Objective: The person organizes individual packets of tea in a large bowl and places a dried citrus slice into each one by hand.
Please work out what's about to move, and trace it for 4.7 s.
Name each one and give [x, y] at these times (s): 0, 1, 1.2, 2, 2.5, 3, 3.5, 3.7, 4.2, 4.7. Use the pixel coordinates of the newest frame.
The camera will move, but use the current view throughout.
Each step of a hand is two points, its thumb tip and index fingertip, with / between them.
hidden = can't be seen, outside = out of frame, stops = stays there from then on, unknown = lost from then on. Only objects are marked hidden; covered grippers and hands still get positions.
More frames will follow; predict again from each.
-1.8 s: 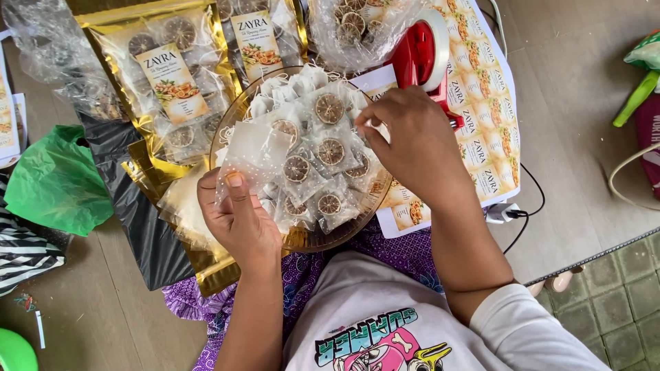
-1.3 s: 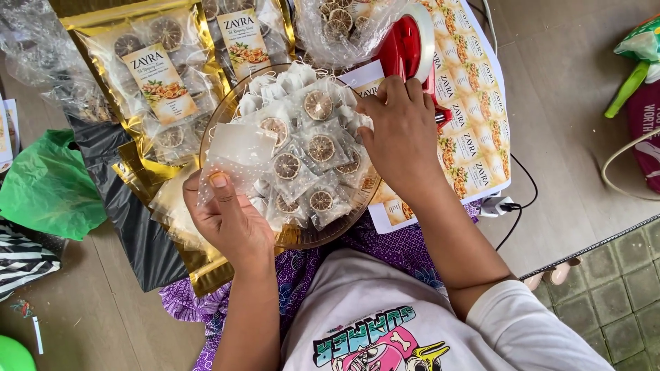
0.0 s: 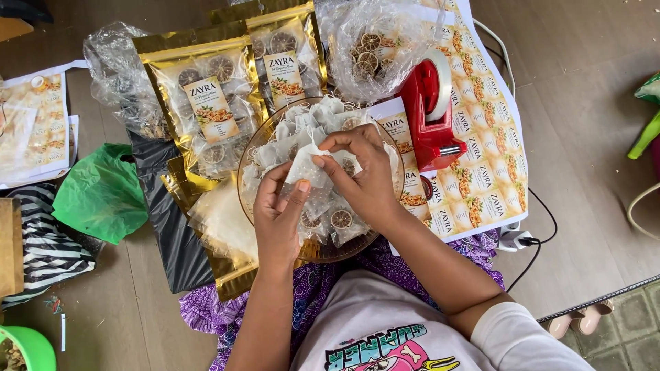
white tea bag: [308, 167] [307, 182] [307, 183] [302, 194] [299, 197] [300, 198] [310, 198] [313, 196] [313, 198] [309, 192]
dried citrus slice: hidden hidden hidden hidden hidden hidden hidden hidden [384, 54] [349, 60]
left hand: [307, 182]/[296, 165] [306, 189]/[293, 167] [307, 185]/[295, 162] [286, 184]/[289, 175] [282, 182]/[286, 175] [283, 181]/[287, 178] [290, 189]/[290, 180] [294, 190]/[292, 181] [292, 189]/[290, 178] [289, 182]/[290, 174]
right hand: [316, 155]/[324, 148] [312, 178]/[308, 166] [312, 181]/[309, 168] [306, 179]/[314, 161] [304, 190]/[302, 178] [307, 185]/[307, 166] [389, 45]/[384, 48] [386, 80]/[377, 56] [388, 65]/[391, 47] [362, 67]/[362, 65]

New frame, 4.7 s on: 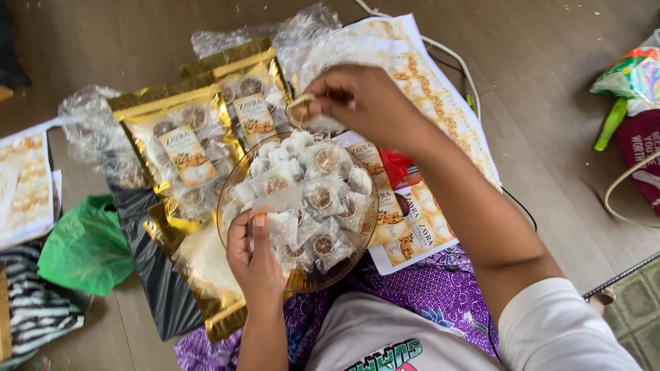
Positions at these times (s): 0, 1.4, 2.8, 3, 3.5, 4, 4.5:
small clear plastic sachet: [278, 216] [279, 230] [277, 220] [277, 223] [275, 221] [280, 222] [284, 231]
dried citrus slice: [301, 103] [276, 221] [277, 220] [278, 221] [275, 225] [281, 225] [283, 230]
right hand: [314, 108]/[313, 106] [281, 214]/[280, 205] [289, 205]/[286, 192] [273, 222]/[276, 208] [290, 210]/[277, 210] [298, 202]/[298, 187] [302, 202]/[297, 217]

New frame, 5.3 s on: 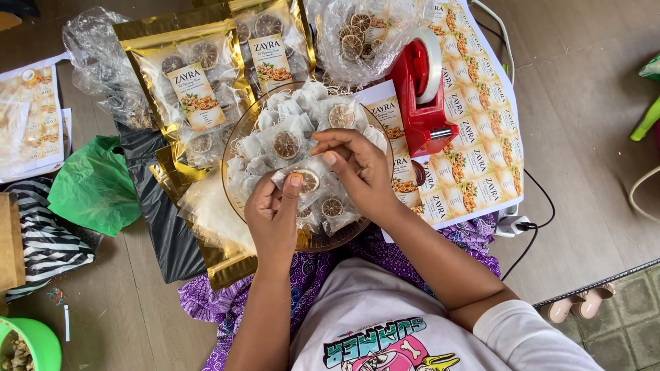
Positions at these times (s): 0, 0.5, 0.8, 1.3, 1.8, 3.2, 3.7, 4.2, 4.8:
small clear plastic sachet: [308, 183] [307, 182] [300, 181] [299, 183] [301, 182] [306, 170] [306, 161] [300, 162] [296, 164]
white tea bag: [309, 188] [308, 186] [300, 185] [299, 186] [302, 185] [307, 173] [306, 164] [300, 165] [295, 166]
dried citrus slice: [305, 181] [305, 181] [301, 180] [298, 182] [302, 181] [307, 170] [306, 164] [303, 162] [300, 161]
left hand: [295, 178]/[298, 173] [282, 181]/[299, 181] [294, 183]/[298, 193] [292, 188]/[290, 181] [296, 186]/[296, 181] [299, 174]/[302, 157] [302, 177]/[301, 152] [290, 179]/[295, 164] [288, 180]/[301, 176]
right hand: [331, 153]/[319, 139] [314, 161]/[321, 162] [335, 153]/[324, 137] [456, 127]/[454, 121] [456, 133]/[455, 140] [324, 181]/[328, 131] [314, 166]/[331, 151] [312, 172]/[326, 161] [309, 177]/[306, 165]

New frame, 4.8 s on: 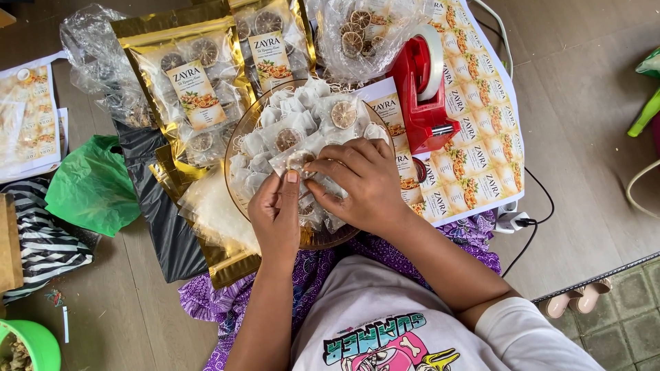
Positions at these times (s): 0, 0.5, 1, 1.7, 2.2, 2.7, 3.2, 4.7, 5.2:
small clear plastic sachet: [297, 164] [297, 163] [298, 174] [290, 179] [293, 173] [295, 172] [304, 166] [309, 154] [310, 158]
white tea bag: [296, 166] [296, 166] [298, 177] [288, 182] [290, 178] [292, 176] [298, 173] [306, 171] [305, 171]
dried citrus slice: [300, 161] [301, 161] [298, 172] [296, 177] [298, 170] [300, 169] stops
left hand: [288, 179]/[301, 175] [297, 178]/[301, 197] [285, 179]/[296, 168] [316, 189]/[309, 167] [312, 187]/[308, 172] [299, 180]/[304, 158] [303, 184]/[290, 158] [296, 167]/[284, 140] [299, 171]/[282, 147]
right hand: [310, 177]/[307, 165] [317, 170]/[312, 167] [325, 165]/[315, 165] [322, 166]/[320, 162] [312, 174]/[306, 162] [310, 173]/[308, 166] [314, 169]/[311, 164] [312, 162]/[322, 163] [322, 169]/[325, 164]

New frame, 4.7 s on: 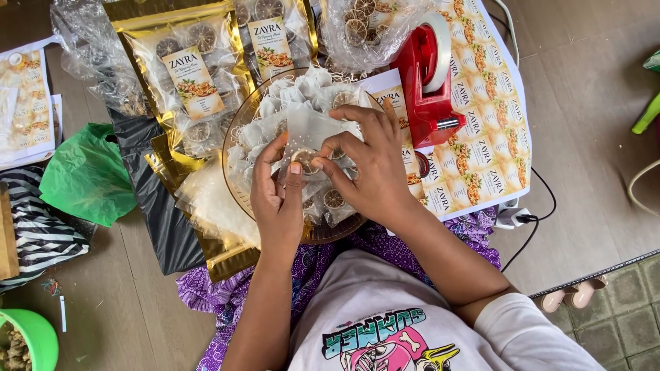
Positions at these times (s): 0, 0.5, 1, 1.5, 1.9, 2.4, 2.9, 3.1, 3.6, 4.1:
small clear plastic sachet: [310, 147] [311, 151] [310, 143] [312, 148] [307, 151] [307, 142] [294, 124] [300, 130] [283, 147] [308, 154]
white tea bag: [306, 165] [306, 165] [306, 156] [309, 156] [307, 157] [307, 150] [294, 138] [300, 142] [290, 160] [308, 167]
dried citrus slice: [306, 162] [306, 162] [306, 152] [309, 154] [307, 156] [307, 146] [294, 133] [300, 138] [291, 156] [309, 161]
left hand: [297, 161]/[284, 133] [299, 165]/[283, 140] [312, 167]/[305, 163] [311, 171]/[306, 165] [303, 168]/[303, 166] [296, 169]/[298, 164] [290, 165]/[290, 163] [295, 168]/[289, 162] [279, 160]/[287, 150] [296, 163]/[297, 148]
right hand: [313, 156]/[324, 157] [323, 163]/[326, 158] [321, 155]/[320, 156] [319, 170]/[311, 167] [316, 168]/[311, 169] [321, 158]/[314, 149] [307, 167]/[297, 149] [304, 159]/[304, 154] [307, 176]/[302, 177] [313, 162]/[321, 142]

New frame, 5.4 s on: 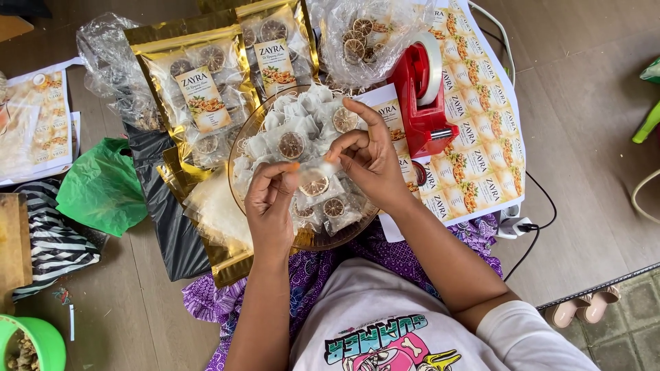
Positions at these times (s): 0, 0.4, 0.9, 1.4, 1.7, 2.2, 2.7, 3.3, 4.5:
small clear plastic sachet: [315, 184] [319, 187] [315, 173] [302, 166] [296, 165] [300, 165] [294, 159] [299, 162] [311, 167]
white tea bag: [315, 188] [319, 190] [315, 177] [304, 169] [297, 168] [300, 168] [294, 164] [299, 165] [311, 169]
dried citrus slice: [313, 182] [318, 186] [314, 173] [304, 165] [295, 165] [298, 165] [292, 162] [298, 163] [308, 170]
left hand: [296, 170]/[300, 161] [294, 175]/[305, 183] [311, 174]/[306, 168] [290, 167]/[297, 164] [294, 168]/[292, 165] [298, 167]/[295, 160] [291, 168]/[284, 149] [294, 171]/[291, 149] [306, 177]/[296, 151]
right hand: [336, 155]/[351, 103] [337, 160]/[354, 102] [342, 148]/[358, 97] [316, 160]/[344, 97] [312, 161]/[334, 103] [318, 156]/[341, 101] [309, 164]/[309, 167] [308, 163]/[308, 164] [312, 159]/[312, 149]

